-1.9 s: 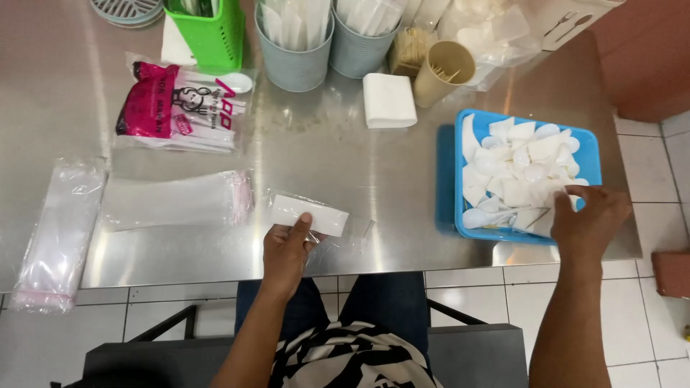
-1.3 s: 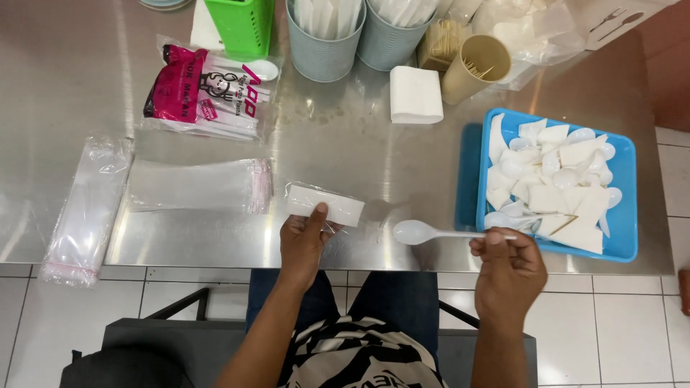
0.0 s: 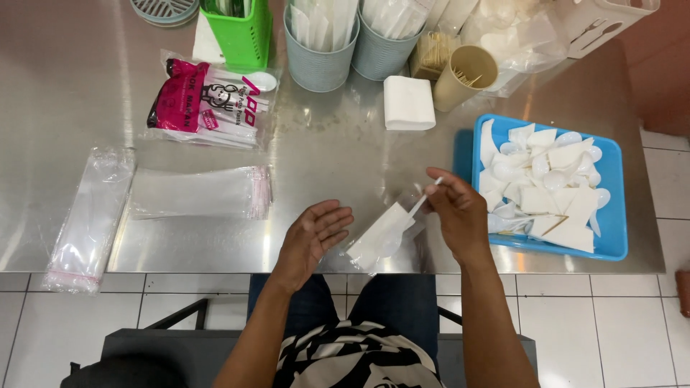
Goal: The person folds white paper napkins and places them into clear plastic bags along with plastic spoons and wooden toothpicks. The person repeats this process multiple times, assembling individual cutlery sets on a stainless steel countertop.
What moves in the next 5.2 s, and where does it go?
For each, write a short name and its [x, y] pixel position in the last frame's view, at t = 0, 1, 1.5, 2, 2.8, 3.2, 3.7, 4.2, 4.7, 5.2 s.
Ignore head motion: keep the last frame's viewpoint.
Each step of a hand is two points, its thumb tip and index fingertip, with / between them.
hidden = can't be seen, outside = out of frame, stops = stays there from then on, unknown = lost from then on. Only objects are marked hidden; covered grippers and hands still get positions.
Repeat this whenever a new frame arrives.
clear plastic bag with folded napkin: [383, 234] [341, 242] [342, 245] [346, 235] [346, 234] [344, 242] [346, 242] [344, 237] stops
white plastic spoon: [408, 218] [344, 255] [344, 259] [346, 256] stops
wooden toothpick: [554, 225] [554, 225] [554, 225] [562, 226] [574, 227] [389, 203] [366, 190] [356, 200] [352, 214] [350, 215]
left hand: [306, 217]/[335, 203] [330, 210]/[345, 212] [344, 218]/[351, 215] [348, 224]/[352, 224] [348, 222]/[351, 225] [350, 221]/[355, 221] [349, 220]/[355, 221] [349, 217]/[356, 219] [342, 220]/[350, 223] [347, 213]/[355, 216]
right hand: [431, 187]/[432, 172] [348, 223]/[356, 207] [357, 211]/[357, 210] [532, 215]/[537, 204] [598, 221]/[606, 204] [404, 184]/[409, 173] [377, 169]/[384, 167] [358, 183]/[364, 183] [357, 190]/[361, 194] [363, 202]/[368, 178]

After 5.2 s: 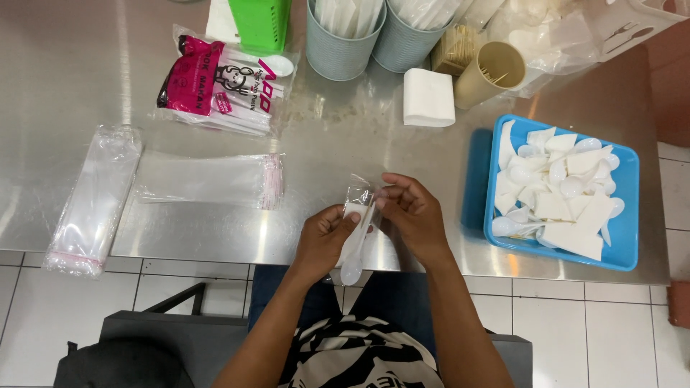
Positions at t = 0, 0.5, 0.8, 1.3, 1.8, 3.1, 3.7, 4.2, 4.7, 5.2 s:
clear plastic bag with folded napkin: [355, 232] [358, 237] [357, 238] [356, 237] [356, 236] [354, 244] [351, 249] [347, 251] [350, 252] [417, 175]
white plastic spoon: [357, 250] [357, 253] [357, 253] [357, 252] [359, 251] [358, 255] [356, 261] [349, 262] [353, 263] [412, 188]
left hand: [363, 210]/[370, 213] [362, 214]/[369, 214] [358, 217]/[365, 219] [360, 212]/[368, 212] [362, 218]/[364, 217] [357, 206]/[369, 221] [348, 203]/[355, 218] [347, 198]/[359, 219] [354, 206]/[365, 219] [346, 211]/[359, 211]
right hand: [380, 200]/[386, 175] [371, 199]/[377, 179] [381, 186]/[373, 184] [379, 198]/[380, 175] [376, 203]/[381, 178] [373, 202]/[365, 193] [374, 219]/[362, 197] [361, 218]/[359, 211] [369, 218]/[367, 216] [463, 149]/[465, 148]

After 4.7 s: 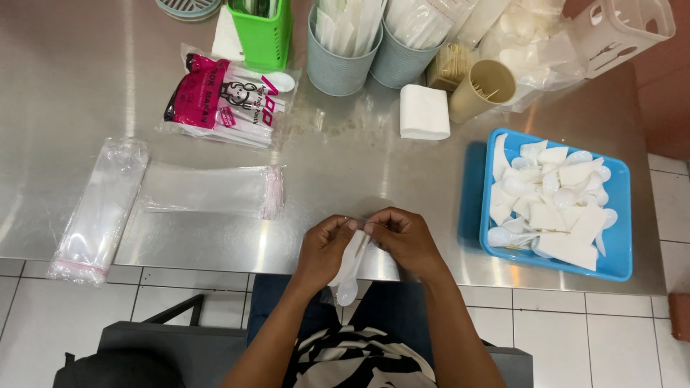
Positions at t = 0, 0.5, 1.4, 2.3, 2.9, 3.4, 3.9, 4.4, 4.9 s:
clear plastic bag with folded napkin: [348, 261] [413, 185] outside outside hidden hidden hidden hidden hidden
white plastic spoon: [351, 272] [409, 198] outside hidden hidden hidden hidden hidden hidden
white paper napkin: [588, 224] [588, 224] [588, 224] [588, 224] [588, 224] [588, 224] [588, 224] [640, 215] [441, 228]
left hand: [352, 216]/[363, 228] [344, 220]/[357, 221] [343, 221]/[356, 224] [343, 221]/[356, 225] [345, 222]/[358, 225] [346, 219]/[357, 220] [341, 220]/[353, 221] [344, 221]/[356, 222] [377, 235]/[379, 222]
right hand: [367, 227]/[365, 225] [456, 160]/[458, 159] outside [411, 10]/[413, 19] [409, 209]/[406, 201] [438, 250]/[433, 237] [608, 232]/[629, 230] [653, 232]/[664, 224] [461, 229]/[465, 207]

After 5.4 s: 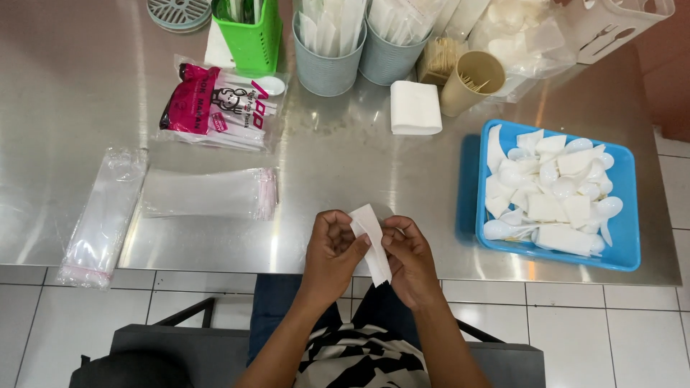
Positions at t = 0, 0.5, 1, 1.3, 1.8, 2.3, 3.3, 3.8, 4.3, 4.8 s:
white paper napkin: [371, 244] [359, 228] [372, 244] [374, 224] [363, 213] stops
left hand: [369, 235]/[351, 222] [367, 236]/[364, 241] [351, 236]/[351, 230] [345, 197]/[329, 184] [303, 213]/[286, 192] [290, 213]/[281, 191] [305, 220]/[279, 189] [304, 221]/[280, 190] [303, 220]/[278, 189] [309, 210]/[282, 174]
right hand: [384, 236]/[386, 222] [362, 263]/[366, 241] [403, 232]/[396, 228] [415, 198]/[409, 188] [401, 236]/[421, 209] [352, 245]/[380, 205] [343, 243]/[372, 204] [344, 242]/[372, 202] [352, 237]/[383, 198] [434, 227]/[446, 201]

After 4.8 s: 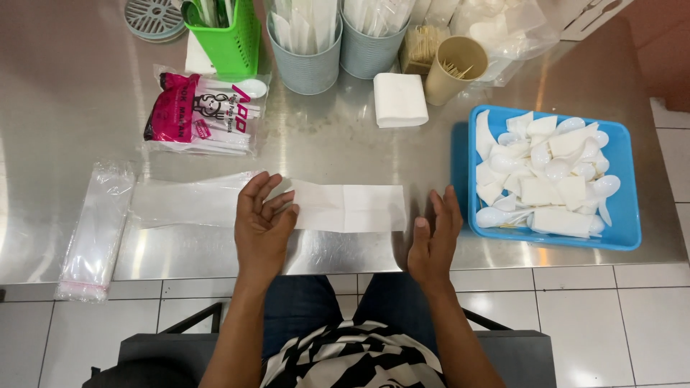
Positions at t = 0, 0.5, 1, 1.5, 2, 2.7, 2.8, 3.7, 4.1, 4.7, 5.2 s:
white paper napkin: [345, 207] [384, 205] [376, 208] [377, 207] [378, 213] [370, 222] stops
left hand: [295, 211]/[266, 176] [372, 208]/[361, 173] [341, 229]/[340, 208] [352, 196]/[343, 190] [346, 212]/[349, 208] [357, 253]/[352, 215] [354, 262]/[351, 220] [362, 256]/[351, 218] [359, 256]/[352, 218] [367, 253]/[350, 214] [365, 247]/[340, 207]
right hand: [423, 219]/[434, 192] [436, 219]/[440, 196] [427, 218]/[432, 199] [423, 215]/[426, 202] [429, 215]/[431, 201] [351, 253]/[373, 210] [324, 270]/[350, 218] [364, 250]/[399, 209] [333, 255]/[364, 210] [364, 250]/[392, 211] [364, 251]/[393, 211]

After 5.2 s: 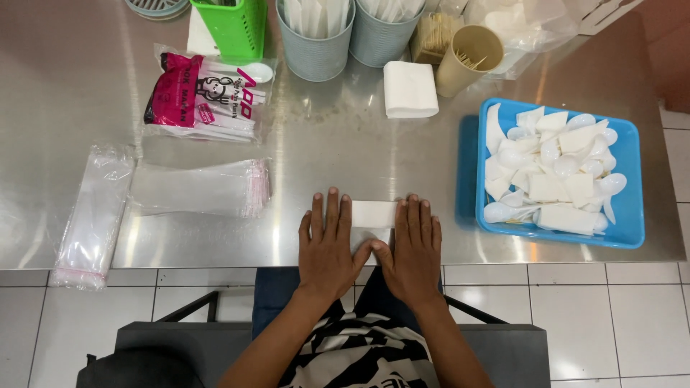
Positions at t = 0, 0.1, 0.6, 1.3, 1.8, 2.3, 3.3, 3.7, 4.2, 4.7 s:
empty clear plastic bag: hidden hidden hidden hidden [197, 188] [198, 188] [197, 194] [277, 203] [324, 206] [325, 236]
left hand: [372, 239]/[348, 198] [373, 239]/[349, 197] [368, 241]/[355, 199] [374, 240]/[352, 198] [256, 230]/[242, 193] [224, 209]/[228, 200] [201, 196]/[192, 192] [296, 223]/[292, 221] [352, 239]/[355, 238] [304, 217]/[314, 215]
right hand: [371, 242]/[401, 203] [371, 242]/[402, 202] [347, 240]/[384, 194] [367, 232]/[394, 191] [371, 232]/[398, 194] [373, 231]/[396, 196] [416, 225]/[418, 199] [370, 229]/[349, 212] [361, 224]/[351, 216] [364, 229]/[357, 232]

